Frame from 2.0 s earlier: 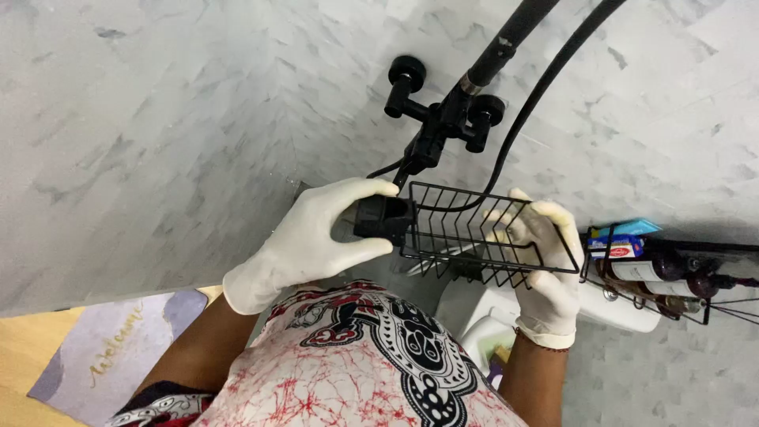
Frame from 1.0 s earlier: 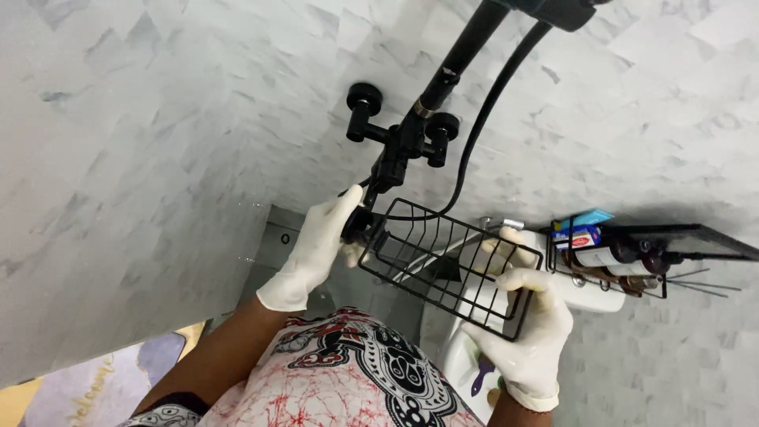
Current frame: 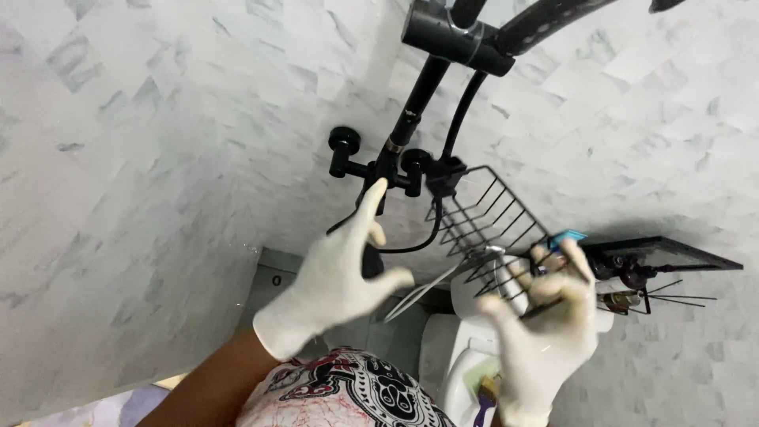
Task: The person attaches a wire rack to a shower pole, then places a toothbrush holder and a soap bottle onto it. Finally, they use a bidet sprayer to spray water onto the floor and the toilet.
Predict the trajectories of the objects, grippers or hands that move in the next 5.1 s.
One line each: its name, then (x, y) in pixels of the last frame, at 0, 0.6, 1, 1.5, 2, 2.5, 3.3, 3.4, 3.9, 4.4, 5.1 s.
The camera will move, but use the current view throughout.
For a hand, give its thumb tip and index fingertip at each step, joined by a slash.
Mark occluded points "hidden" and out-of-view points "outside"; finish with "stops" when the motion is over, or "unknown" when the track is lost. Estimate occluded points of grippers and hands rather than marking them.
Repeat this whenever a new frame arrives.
black wire rack: (496, 234) (280, 258) (245, 224) (265, 157) (275, 114) (273, 100) (276, 113) (276, 106) (287, 102) (299, 78) (306, 76)
black round clamp knob: (371, 261) (281, 258) (273, 251) (268, 208) (286, 168) (280, 151) (284, 154) (285, 147) (294, 144) (305, 123) (305, 126)
left hand: (412, 279)/(379, 189) (319, 265)/(294, 188) (258, 236)/(294, 173) (271, 188)/(282, 174) (282, 151)/(290, 125) (277, 139)/(296, 132) (282, 149)/(292, 111) (278, 145)/(277, 89) (291, 145)/(308, 125) (307, 126)/(319, 106) (311, 125)/(321, 124)
right hand: (489, 287)/(536, 276) (374, 355)/(367, 310) (376, 255)/(374, 209) (361, 207)/(374, 171) (397, 134)/(402, 121) (402, 135)/(406, 109) (399, 129)/(406, 104) (396, 127)/(405, 102) (405, 122)/(410, 99) stops

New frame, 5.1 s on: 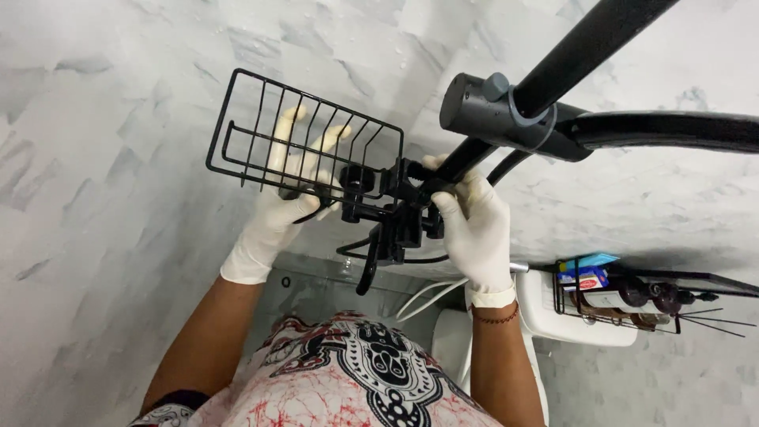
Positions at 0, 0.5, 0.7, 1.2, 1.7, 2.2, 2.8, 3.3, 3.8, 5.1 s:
black wire rack: (311, 140) (300, 145) (305, 140) (293, 143) (309, 138) (318, 127) (283, 134) (301, 134) (302, 145) (296, 136)
black round clamp knob: (312, 199) (311, 196) (312, 195) (304, 197) (319, 196) (328, 190) (299, 194) (310, 195) (315, 201) (306, 196)
left hand: (319, 204)/(331, 190) (312, 199)/(324, 183) (310, 195)/(325, 183) (297, 197)/(322, 183) (307, 193)/(332, 152) (322, 190)/(342, 184) (287, 189)/(309, 164) (305, 186)/(297, 106) (305, 193)/(294, 118) (301, 194)/(287, 115)
right hand: (438, 193)/(441, 159) (432, 194)/(437, 162) (436, 192)/(437, 161) (432, 185)/(450, 161) (433, 187)/(451, 159) (447, 190)/(452, 170) (419, 187)/(436, 167) (433, 195)/(437, 162) (439, 195)/(443, 174) (425, 194)/(435, 162)

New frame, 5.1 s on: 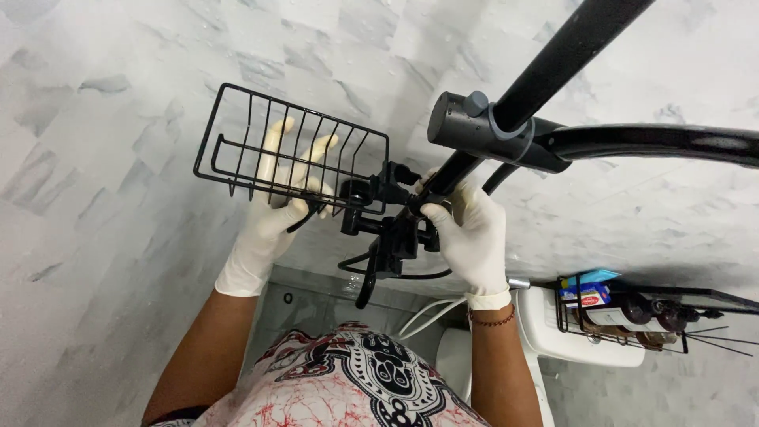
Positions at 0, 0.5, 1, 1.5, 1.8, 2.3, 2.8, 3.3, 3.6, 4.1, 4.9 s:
black wire rack: (299, 149) (287, 154) (284, 156) (301, 157) (311, 163) (344, 152) (342, 156) (339, 167) (344, 155) (345, 149) (341, 159)
black round clamp knob: (307, 206) (297, 209) (297, 211) (308, 215) (321, 219) (347, 208) (343, 215) (336, 230) (334, 230) (336, 233) (438, 323)
left hand: (302, 204)/(291, 130) (290, 201)/(302, 159) (284, 207)/(272, 132) (313, 215)/(323, 184) (318, 221)/(333, 189) (351, 202)/(369, 200) (341, 206)/(360, 162) (343, 221)/(342, 180) (335, 204)/(344, 170) (322, 197)/(356, 200) (317, 196)/(354, 137)
right hand: (421, 205)/(430, 174) (430, 208)/(432, 181) (438, 202)/(451, 196) (432, 203)/(449, 201) (433, 207)/(440, 173) (447, 213)/(466, 174) (453, 209)/(467, 170) (389, 265)/(388, 254) (321, 273)/(344, 224) (321, 256)/(342, 238) (476, 313)/(446, 317)

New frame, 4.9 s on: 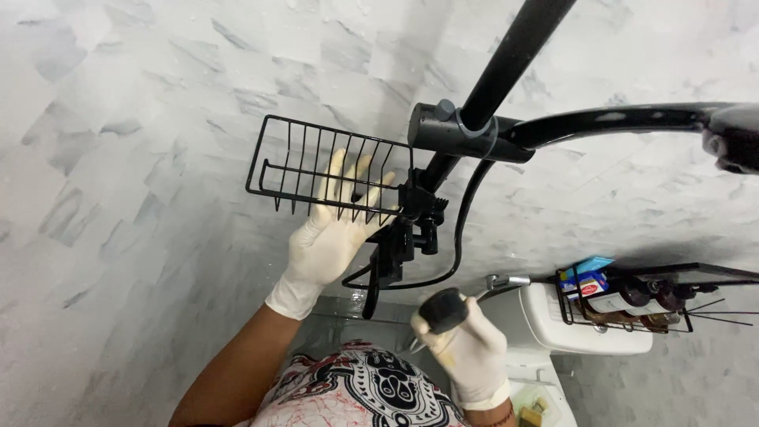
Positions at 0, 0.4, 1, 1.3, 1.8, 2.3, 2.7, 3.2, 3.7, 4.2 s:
black round clamp knob: (442, 311) (466, 253) (453, 193) (454, 192) (459, 191) (457, 192) (459, 196) (452, 200) (456, 194) (460, 191)
right hand: (477, 298)/(449, 304) (445, 262)/(461, 237) (430, 216)/(466, 155) (435, 218)/(459, 163) (448, 208)/(465, 164) (447, 207)/(455, 172) (450, 201)/(453, 174) (463, 179)/(438, 182) (446, 204)/(455, 171) (452, 201)/(459, 170)

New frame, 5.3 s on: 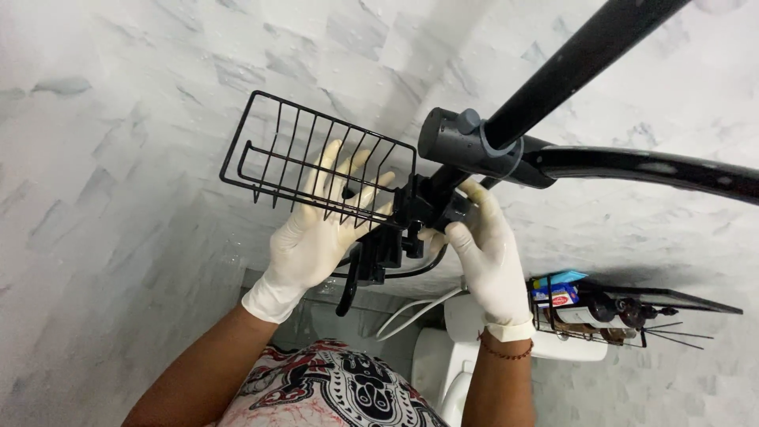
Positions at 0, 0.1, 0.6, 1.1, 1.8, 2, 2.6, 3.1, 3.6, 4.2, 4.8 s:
left hand: (308, 198)/(340, 139) (309, 199)/(342, 142) (307, 197)/(342, 140) (307, 199)/(342, 141) (305, 201)/(348, 140) (303, 200)/(351, 141) (309, 205)/(355, 146) (418, 224)/(367, 146) (427, 230)/(424, 181) (421, 224)/(399, 167) (425, 228)/(431, 193)
right hand: (450, 220)/(456, 180) (450, 218)/(451, 188) (448, 215)/(457, 177) (453, 216)/(453, 184) (438, 227)/(457, 181) (441, 229)/(461, 182) (444, 226)/(465, 183) (445, 225)/(459, 183) (440, 233)/(462, 190) (440, 222)/(452, 177) (458, 210)/(456, 188)

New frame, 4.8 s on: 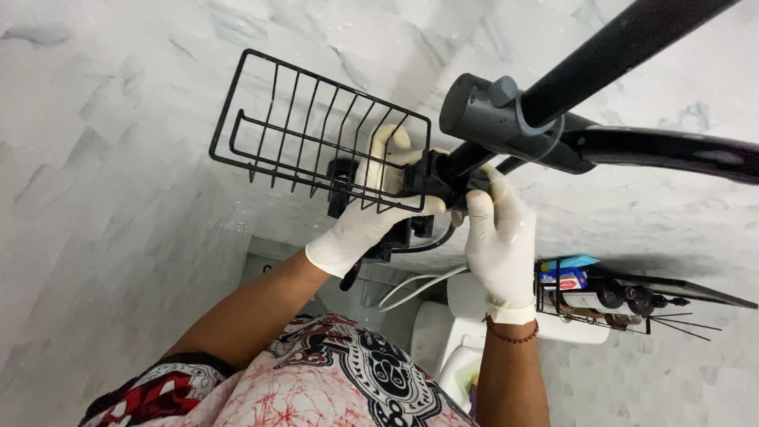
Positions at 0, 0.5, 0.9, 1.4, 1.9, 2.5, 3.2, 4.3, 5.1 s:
left hand: (437, 209)/(446, 171) (435, 206)/(423, 149) (432, 209)/(415, 148) (434, 207)/(419, 145) (436, 207)/(438, 166) (437, 209)/(446, 172) (433, 210)/(434, 158) (436, 214)/(420, 144) (436, 212)/(421, 146)
right hand: (474, 190)/(473, 165) (457, 216)/(479, 162) (458, 215)/(479, 166) (456, 201)/(474, 158) (466, 196)/(469, 160) (458, 205)/(465, 164) (478, 191)/(459, 173) (464, 209)/(494, 165) (459, 196)/(455, 176)

